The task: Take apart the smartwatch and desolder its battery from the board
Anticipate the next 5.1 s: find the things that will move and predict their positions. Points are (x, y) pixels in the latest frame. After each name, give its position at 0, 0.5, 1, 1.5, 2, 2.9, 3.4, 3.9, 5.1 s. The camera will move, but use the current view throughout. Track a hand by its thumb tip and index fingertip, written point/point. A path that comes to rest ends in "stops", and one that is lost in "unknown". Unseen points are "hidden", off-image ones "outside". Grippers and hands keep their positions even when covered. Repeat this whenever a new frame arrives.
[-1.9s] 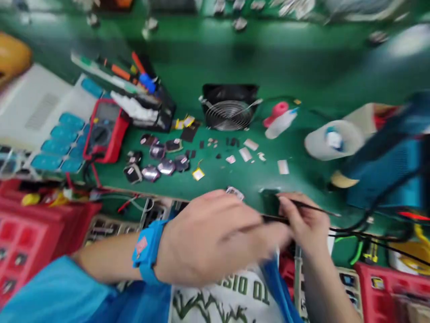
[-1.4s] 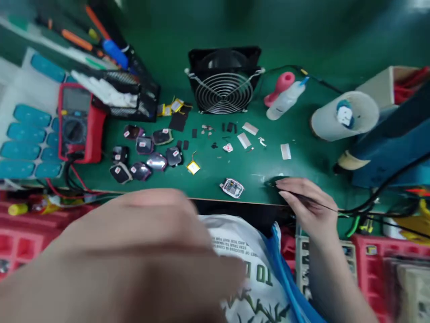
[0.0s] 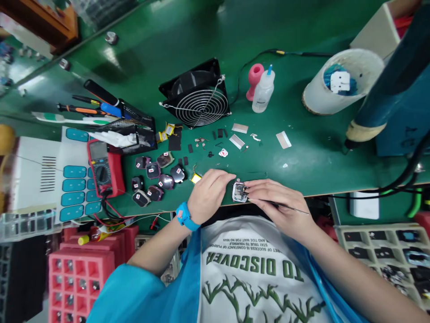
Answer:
open silver smartwatch case: (240, 191) (240, 192) (239, 193) (239, 191) (241, 192) (243, 192) (247, 195) (248, 196) (246, 192)
black tweezers: (279, 204) (274, 198) (271, 198) (278, 210) (280, 205) (280, 203) (280, 180) (278, 185) (286, 194)
left hand: (228, 184)/(235, 182) (240, 202)/(230, 200) (240, 201)/(232, 197) (236, 183)/(231, 186) (239, 202)/(231, 192) (233, 199)/(234, 204) (238, 202)/(245, 197) (241, 201)/(246, 196) (244, 201)/(243, 196)
right hand: (252, 200)/(244, 203) (249, 194)/(242, 194) (246, 196)/(239, 195) (251, 203)/(243, 205) (255, 200)/(248, 202) (256, 200)/(248, 201) (255, 191)/(252, 191) (254, 195)/(252, 195) (259, 192)/(254, 194)

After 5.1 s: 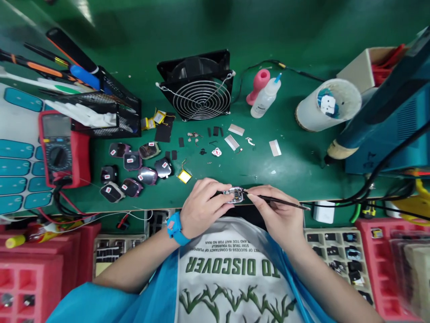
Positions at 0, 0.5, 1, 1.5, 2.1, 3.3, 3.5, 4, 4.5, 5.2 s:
black tweezers: (277, 200) (277, 220) (278, 221) (280, 202) (271, 225) (280, 207) (292, 172) (298, 179) (298, 203) (275, 215)
left hand: (234, 203)/(233, 198) (235, 202)/(231, 200) (235, 203)/(234, 200) (235, 202)/(233, 199) (234, 202)/(227, 204) (235, 204)/(234, 200) (233, 202)/(228, 205) (224, 199)/(224, 195) (228, 196)/(241, 192) (231, 207)/(235, 198)
right hand: (251, 196)/(246, 197) (254, 213)/(246, 212) (254, 211)/(249, 210) (254, 202)/(251, 202) (247, 214)/(239, 213) (255, 206)/(251, 206) (274, 176)/(276, 191) (273, 179)/(267, 184) (268, 196)/(264, 198) (250, 207)/(244, 207)

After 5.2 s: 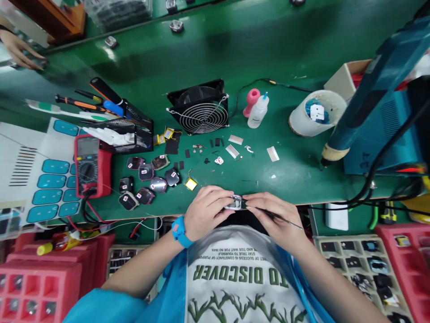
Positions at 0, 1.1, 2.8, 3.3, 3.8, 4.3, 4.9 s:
black tweezers: (273, 214) (272, 207) (278, 170) stops
small squeeze bottle with blue nozzle: (258, 111) (258, 111) (258, 111) (258, 111) (262, 129) (266, 205) (259, 202)

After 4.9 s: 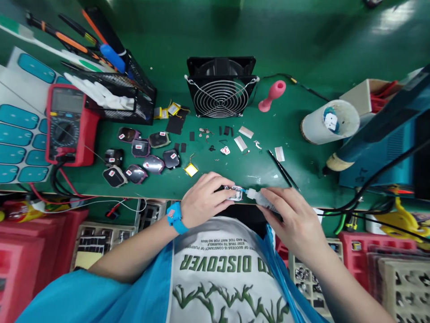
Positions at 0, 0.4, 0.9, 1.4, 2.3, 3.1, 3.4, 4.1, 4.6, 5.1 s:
black tweezers: (284, 170) (284, 170) (284, 170) (284, 170) (286, 181) (272, 198) (271, 205) (274, 209) (274, 206) (273, 205)
small squeeze bottle with blue nozzle: (262, 198) (259, 197) (260, 198) (278, 113) (267, 113) stops
left hand: (234, 199)/(236, 196) (233, 199)/(223, 204) (233, 199)/(222, 205) (231, 198)/(219, 208) (231, 197)/(223, 204) stops
right hand: (262, 203)/(258, 192) (261, 204)/(256, 194) (262, 205)/(256, 194) (269, 117)/(282, 106) (260, 184)/(264, 182) (249, 196)/(246, 196) (251, 199)/(244, 200) (252, 203)/(244, 202) (251, 201)/(243, 201) (252, 198)/(241, 199)

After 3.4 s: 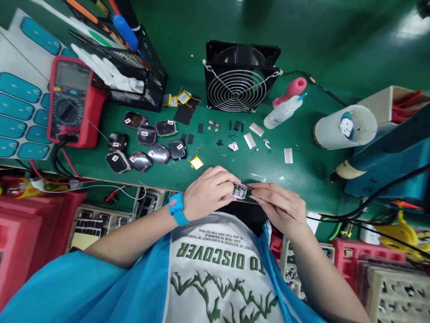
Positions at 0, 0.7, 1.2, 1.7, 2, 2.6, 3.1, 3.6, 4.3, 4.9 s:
black tweezers: (277, 205) (279, 210) (280, 207) (279, 206) (279, 206) (280, 206) (279, 220) (278, 234) stops
left hand: (235, 193)/(224, 201) (235, 194)/(224, 201) (235, 193)/(223, 202) (235, 194)/(225, 201) (236, 194)/(225, 201) (236, 194)/(224, 202) (241, 188)/(243, 186) (238, 192)/(244, 189) (240, 190)/(242, 193) (248, 192)/(240, 195)
right hand: (256, 197)/(249, 198) (257, 202)/(249, 200) (256, 199)/(248, 199) (257, 197)/(247, 197) (256, 197)/(248, 198) (255, 199)/(249, 197) (250, 214)/(242, 207) (252, 214)/(247, 209) (247, 218)/(239, 211) (252, 215)/(247, 215)

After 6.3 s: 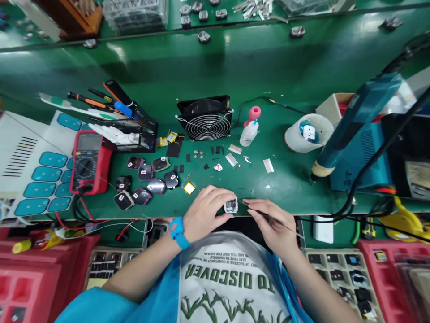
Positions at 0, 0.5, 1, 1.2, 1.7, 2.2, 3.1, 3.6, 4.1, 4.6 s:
black tweezers: (274, 219) (261, 238) (258, 242) (258, 242) (260, 248) (259, 245) (264, 249) stops
right hand: (251, 212)/(246, 210) (241, 216)/(232, 212) stops

